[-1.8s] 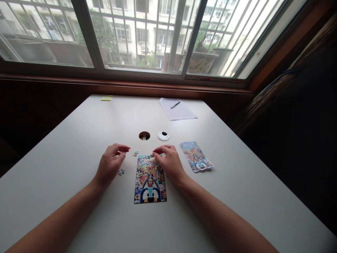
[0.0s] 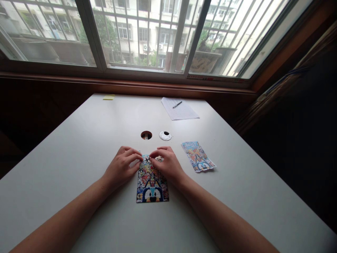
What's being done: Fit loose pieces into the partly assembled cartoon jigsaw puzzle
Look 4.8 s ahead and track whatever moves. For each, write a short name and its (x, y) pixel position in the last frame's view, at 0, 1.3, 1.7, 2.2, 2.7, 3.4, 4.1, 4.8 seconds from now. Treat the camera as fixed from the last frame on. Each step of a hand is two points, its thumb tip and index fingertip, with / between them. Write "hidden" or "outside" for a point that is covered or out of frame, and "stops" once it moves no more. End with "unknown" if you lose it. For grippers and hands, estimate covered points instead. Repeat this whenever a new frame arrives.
small light-blue jigsaw piece: (147, 159) (149, 157) (149, 156) (155, 151) stops
left hand: (141, 162)/(144, 161) (133, 155)/(139, 154) (129, 150)/(133, 149) (123, 145)/(125, 142) (125, 148)/(128, 145) (126, 148)/(129, 146) (128, 150)/(132, 150) (130, 152)/(135, 153)
right hand: (152, 159)/(150, 157) (153, 157)/(151, 157) (155, 156)/(153, 156) (159, 152)/(158, 151) (165, 147)/(161, 147) (159, 156)/(157, 158) (173, 156)/(174, 159) (179, 170)/(173, 166)

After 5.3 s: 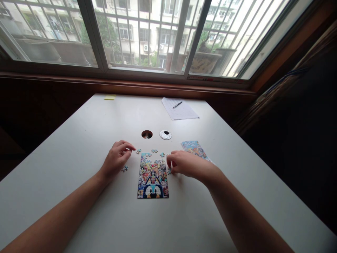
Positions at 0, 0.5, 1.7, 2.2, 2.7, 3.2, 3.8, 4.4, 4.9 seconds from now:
left hand: (131, 151)/(136, 152) (132, 153)/(138, 155) (134, 156)/(141, 157) (134, 156)/(141, 157) (133, 156)/(140, 158) (133, 156)/(141, 158) (134, 156)/(142, 158) stops
right hand: (176, 170)/(171, 170) (179, 172)/(176, 172) (179, 178)/(183, 181) (178, 178)/(185, 181) (178, 178)/(186, 182) (177, 178)/(186, 181) (178, 179)/(186, 183) (161, 151)/(157, 147) (157, 152)/(155, 149)

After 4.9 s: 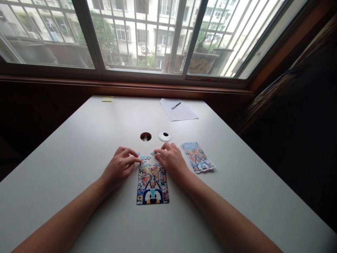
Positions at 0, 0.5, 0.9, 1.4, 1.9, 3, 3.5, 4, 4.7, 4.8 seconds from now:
small light-blue jigsaw piece: (153, 153) (154, 155) (152, 156) (147, 160) (148, 159) (147, 162) stops
left hand: (135, 161)/(142, 162) (136, 162)/(143, 162) (140, 165)/(145, 165) (140, 165)/(146, 165) (139, 165)/(145, 166) (139, 165)/(144, 166) (140, 166)/(143, 168) (140, 168)/(143, 169) (141, 175)/(148, 172) (142, 175)/(148, 172)
right hand: (157, 155)/(155, 152) (157, 155)/(157, 156) (157, 156)/(154, 157) (150, 159)/(149, 160) (152, 158)/(149, 160) (150, 164)/(150, 163) (150, 167)/(150, 164) (151, 166)/(150, 164) (152, 163)/(151, 165) (152, 163)/(151, 165)

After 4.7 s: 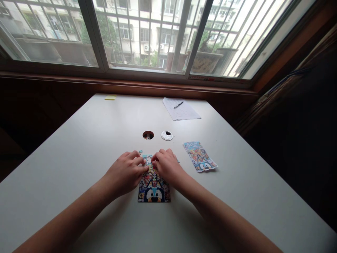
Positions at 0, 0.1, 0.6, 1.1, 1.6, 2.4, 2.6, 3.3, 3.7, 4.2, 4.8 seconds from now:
small light-blue jigsaw piece: (151, 162) (151, 162) (150, 162) (150, 162) (150, 162) (149, 160) (151, 159) (152, 155) (157, 152) (161, 150) (159, 151)
right hand: (154, 162)/(153, 163) (154, 161)/(153, 163) (154, 160)/(153, 163) (155, 163)/(153, 164) (153, 160)/(153, 163) (153, 158)/(154, 161) (154, 157)/(155, 160) (157, 153)/(157, 154) (160, 151)/(161, 153) (165, 149)/(165, 152) (170, 147)/(167, 149)

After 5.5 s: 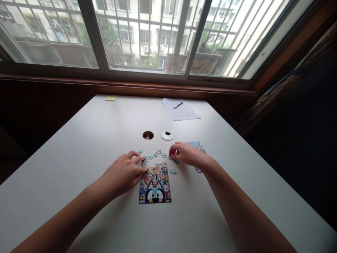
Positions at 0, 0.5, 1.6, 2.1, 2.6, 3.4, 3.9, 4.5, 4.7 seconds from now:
small light-blue jigsaw piece: (156, 155) (156, 155) (154, 160) (153, 162) stops
right hand: (174, 156)/(170, 157) (169, 152)/(165, 152) (157, 161)/(157, 159) (155, 162)/(155, 161) (154, 165)/(154, 162) stops

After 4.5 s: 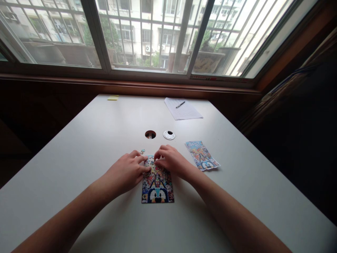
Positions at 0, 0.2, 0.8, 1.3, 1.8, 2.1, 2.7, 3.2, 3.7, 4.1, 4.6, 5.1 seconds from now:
left hand: (145, 174)/(151, 171) (145, 174)/(152, 171) (145, 174)/(152, 171) (145, 174)/(152, 171) (142, 173)/(152, 171) (140, 172)/(153, 171) (142, 173)/(152, 172) (142, 173)/(152, 172) (142, 173)/(152, 173) (142, 173)/(151, 172) (140, 169)/(151, 169) (141, 165)/(149, 165)
right hand: (157, 162)/(155, 161) (157, 162)/(155, 161) (157, 162)/(155, 162) (157, 162)/(155, 161) (157, 162)/(156, 162) (158, 162)/(155, 161) (154, 161)/(152, 163) (154, 162)/(152, 163) (154, 162)/(151, 163) (154, 163)/(151, 164) (154, 163)/(151, 165) (163, 151)/(162, 152)

